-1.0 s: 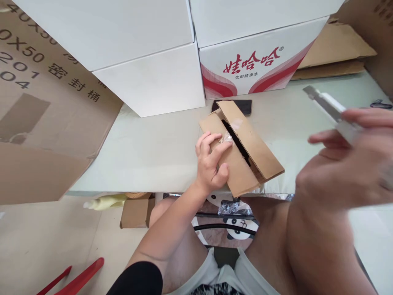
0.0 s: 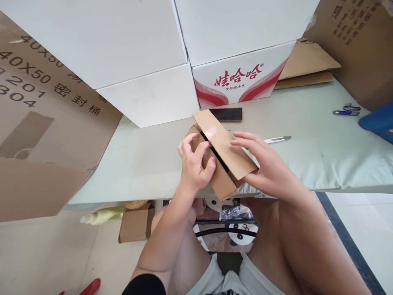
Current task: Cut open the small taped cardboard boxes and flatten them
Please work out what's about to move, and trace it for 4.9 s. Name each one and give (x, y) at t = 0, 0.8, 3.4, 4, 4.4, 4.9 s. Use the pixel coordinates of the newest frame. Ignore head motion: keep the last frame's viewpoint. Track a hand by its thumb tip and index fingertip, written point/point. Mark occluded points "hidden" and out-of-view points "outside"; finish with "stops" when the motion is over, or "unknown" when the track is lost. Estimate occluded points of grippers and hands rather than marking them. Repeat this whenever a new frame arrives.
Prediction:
small brown cardboard box: (221, 152) (202, 158) (193, 141) (199, 148) (207, 156) (204, 137)
left hand: (213, 157)/(211, 147) (188, 149)/(172, 139) (152, 141)/(166, 135) (154, 144)/(168, 139) (156, 142)/(168, 133) (136, 144)/(154, 135)
right hand: (236, 170)/(227, 147) (235, 156)/(231, 146) (241, 148)/(238, 129) (263, 136)/(256, 126) (246, 152)/(242, 150) (239, 155)/(234, 151)

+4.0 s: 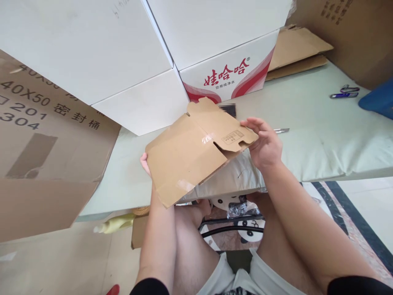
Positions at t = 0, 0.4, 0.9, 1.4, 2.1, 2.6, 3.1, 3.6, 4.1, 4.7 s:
small brown cardboard box: (195, 149) (204, 157) (199, 138) (373, 104) (294, 52) stops
small brown cardboard box: hidden hidden (98, 135) (98, 135) (98, 135) (98, 135) (107, 137) (150, 167) (189, 163) (193, 156)
left hand: (149, 151)/(162, 144) (151, 149)/(162, 139) (132, 153)/(148, 142) (152, 147)/(168, 142) (145, 146)/(159, 143) (111, 168)/(114, 169) (83, 183)/(88, 184) (69, 185)/(70, 187) unknown
right hand: (255, 131)/(247, 122) (239, 149)/(237, 147) (233, 153)/(229, 149) (345, 176)/(342, 161) (244, 126)/(245, 127) (145, 145)/(144, 143) (98, 155)/(96, 158) (161, 189)/(153, 199) (221, 185)/(221, 193) (212, 171)/(206, 169)

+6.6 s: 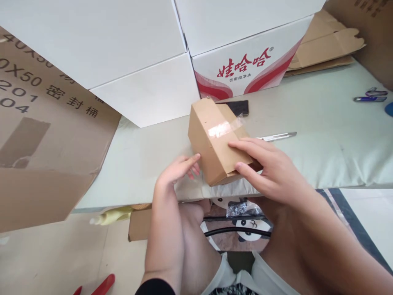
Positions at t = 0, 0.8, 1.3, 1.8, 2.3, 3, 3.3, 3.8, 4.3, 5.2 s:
white utility knife: (275, 137) (269, 139) (270, 123) (285, 160) (282, 167) (266, 178) (273, 181) (295, 175) (289, 175) (314, 133)
small brown cardboard box: (218, 141) (208, 155) (212, 155) (220, 160) (219, 161) (213, 162) (215, 162) (217, 163) (218, 163) (220, 164)
left hand: (201, 151)/(198, 169) (203, 155)/(214, 145) (218, 165)/(221, 145) (236, 176)/(232, 151) (214, 154)/(212, 139) (213, 156)/(212, 141) unknown
right hand: (236, 161)/(226, 148) (269, 143)/(263, 132) (268, 134)/(266, 128) (266, 155)/(246, 143) (239, 157)/(237, 155) (232, 168)/(226, 167) (237, 170)/(230, 170) (249, 166)/(243, 166) (248, 164)/(244, 165) (285, 134)/(288, 127)

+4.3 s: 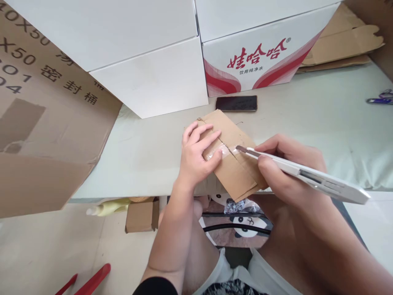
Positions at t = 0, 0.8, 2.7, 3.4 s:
white utility knife: (302, 173) (333, 130) (266, 134) (266, 134)
small brown cardboard box: (232, 156) (234, 156) (227, 158) (236, 137)
left hand: (220, 150)/(219, 133) (219, 151)/(218, 137) (194, 143)/(193, 138) (188, 144)/(184, 139)
right hand: (261, 159)/(256, 160) (301, 130)/(305, 122) unknown

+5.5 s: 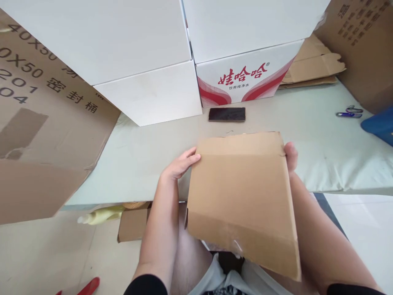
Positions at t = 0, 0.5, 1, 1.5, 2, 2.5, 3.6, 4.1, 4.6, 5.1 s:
small brown cardboard box: (243, 197) (229, 188) (209, 166) (206, 150) (202, 162) (211, 150) (319, 154) (374, 34) (306, 72) (306, 72)
right hand: (285, 141)/(250, 147) (280, 134)/(267, 133) (264, 133)/(263, 127) (238, 147)/(241, 131) (255, 134)/(253, 133) (245, 142)/(248, 136) (319, 201)/(308, 201) (330, 76)/(335, 72) (226, 124)/(224, 109) (223, 124)/(219, 108)

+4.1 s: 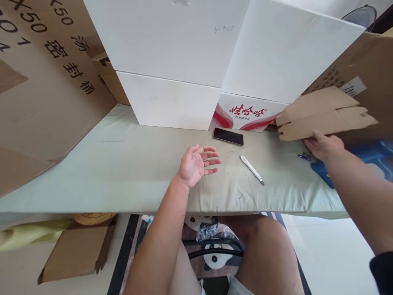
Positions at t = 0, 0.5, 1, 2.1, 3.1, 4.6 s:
small brown cardboard box: (322, 115) (286, 123) stops
small brown cardboard box: (114, 81) (114, 81) (114, 81) hidden (209, 170) (220, 164)
left hand: (200, 143)/(214, 151) (198, 143)/(211, 151) (181, 142)/(197, 148) (79, 166)/(79, 167) (169, 139)/(164, 130) (184, 146)/(179, 144)
right hand: (304, 130)/(305, 129) (228, 144)/(227, 132) (225, 143)/(223, 130) unknown

